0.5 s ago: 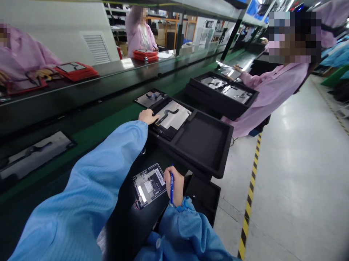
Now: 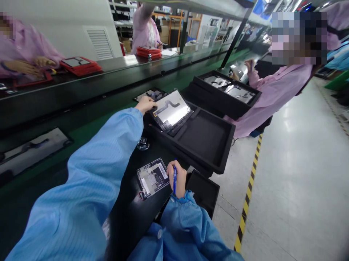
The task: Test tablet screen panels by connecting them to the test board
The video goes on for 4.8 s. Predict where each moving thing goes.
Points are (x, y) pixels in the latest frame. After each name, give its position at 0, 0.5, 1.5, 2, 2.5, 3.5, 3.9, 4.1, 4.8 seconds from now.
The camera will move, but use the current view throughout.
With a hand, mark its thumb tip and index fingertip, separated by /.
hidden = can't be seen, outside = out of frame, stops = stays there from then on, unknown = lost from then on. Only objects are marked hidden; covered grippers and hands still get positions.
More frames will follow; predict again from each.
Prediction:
tablet screen panel with flex cable: (171, 111) (100, 151) (105, 182) (105, 181) (108, 181) (110, 180) stops
blue pen: (174, 181) (162, 185) (133, 198) (132, 201) (128, 162) (151, 164) (152, 166) stops
test circuit board: (153, 178) (152, 175) (144, 164) (144, 164) (144, 164) (146, 166) stops
left hand: (158, 106)/(156, 104) (75, 165)/(81, 150) (96, 193)/(102, 175) (94, 193)/(101, 175) (100, 191)/(103, 172) (131, 173)/(133, 171) (135, 174)/(137, 171) stops
right hand: (170, 165)/(167, 170) (150, 196)/(148, 175) (105, 198)/(118, 199) (112, 200)/(121, 204) (114, 157)/(114, 159) (139, 157)/(139, 155) (141, 158)/(140, 158) stops

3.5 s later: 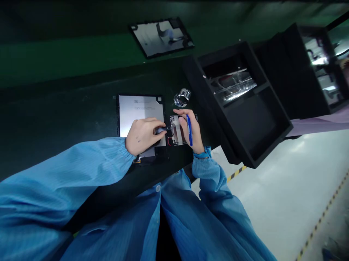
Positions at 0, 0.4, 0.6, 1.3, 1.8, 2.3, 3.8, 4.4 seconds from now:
tablet screen panel with flex cable: (141, 127) (142, 128) (142, 128) (142, 128) (142, 128) (142, 128) (187, 125) (136, 128)
blue pen: (189, 130) (190, 133) (190, 133) (190, 134) (190, 134) (182, 136) (222, 137) (200, 133)
left hand: (165, 130)/(166, 128) (166, 132)/(167, 130) (166, 131)/(168, 129) (166, 130)/(168, 130) (167, 131)/(167, 130) (169, 130)/(169, 131) (138, 121)/(151, 125) (108, 117)/(111, 113)
right hand: (180, 117)/(178, 114) (182, 119)/(179, 118) (182, 119)/(179, 118) (182, 119)/(179, 119) (182, 120)/(179, 118) (171, 127)/(174, 120) (199, 123)/(203, 104) (194, 122)/(192, 125)

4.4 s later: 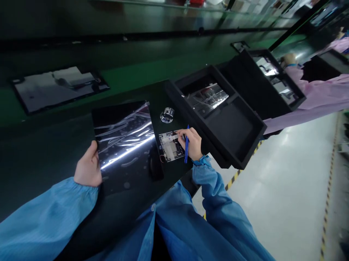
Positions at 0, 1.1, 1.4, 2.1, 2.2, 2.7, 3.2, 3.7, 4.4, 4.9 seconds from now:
tablet screen panel with flex cable: (127, 147) (131, 147) (131, 147) (132, 145) (132, 145) (136, 145) (141, 150) (141, 151) (143, 157) (139, 161)
blue pen: (187, 144) (183, 144) (183, 144) (159, 159) (161, 159) (179, 144) (169, 144) (187, 156) (171, 123) (168, 117)
left hand: (98, 141)/(101, 137) (102, 143)/(118, 137) (102, 143)/(120, 137) (103, 141)/(119, 135) (104, 141)/(119, 136) (105, 142)/(120, 139) (111, 144)/(126, 141) (112, 145)/(122, 144) (119, 145)/(134, 145) unknown
right hand: (180, 134)/(178, 138) (179, 134)/(178, 139) (178, 134)/(179, 139) (147, 151)/(164, 124) (143, 155)/(164, 124) (164, 130)/(169, 115) (152, 132)/(158, 137) (168, 149)/(171, 151) (151, 135)/(152, 97) (156, 105)/(152, 100)

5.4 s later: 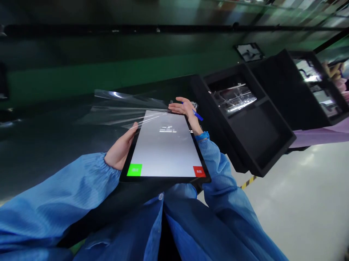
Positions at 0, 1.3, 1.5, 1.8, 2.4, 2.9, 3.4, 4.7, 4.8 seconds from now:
tablet screen panel with flex cable: (165, 144) (155, 141) (150, 140) (143, 139) (144, 139) (143, 140) (145, 139) (94, 47) (110, 63)
blue pen: (196, 115) (169, 158) (198, 145) (200, 141) (199, 141) (186, 146) (183, 147) (270, 158) (269, 158)
test circuit board: (194, 139) (194, 139) (189, 141) (189, 141) (189, 142) (190, 141) (191, 141) (190, 146) (190, 146)
left hand: (142, 123)/(157, 125) (137, 132)/(145, 127) (130, 133)/(137, 128) (119, 132)/(126, 125) (121, 132)/(128, 125) (114, 138)/(116, 131) (115, 136)/(118, 127) (148, 67)/(149, 57) (175, 73)/(178, 62)
right hand: (185, 99)/(177, 99) (160, 153)/(158, 152) (185, 135)/(181, 133) (193, 133)/(191, 134) (194, 131)/(191, 131) (182, 144)/(182, 142) (181, 141)/(181, 140) (267, 150)/(292, 148) (266, 151)/(292, 149)

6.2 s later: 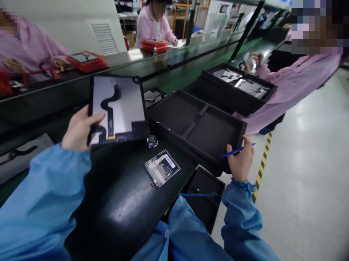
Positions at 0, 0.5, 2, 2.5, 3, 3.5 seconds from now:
tablet screen panel with flex cable: (118, 109) (113, 178) (123, 171) (123, 173) (112, 178) (120, 174)
blue pen: (237, 151) (171, 182) (145, 191) (126, 161) (128, 165) (159, 172)
test circuit board: (162, 168) (161, 166) (151, 163) (151, 163) (151, 163) (154, 165)
left hand: (112, 116)/(107, 106) (101, 184)/(98, 175) (109, 179)/(116, 168) (116, 179)/(117, 167) (116, 172)/(120, 165) (140, 171)/(142, 170)
right hand: (227, 147)/(239, 136) (159, 184)/(158, 169) (124, 189)/(133, 194) (110, 160)/(117, 157) (106, 172)/(123, 162) (149, 161)/(145, 160)

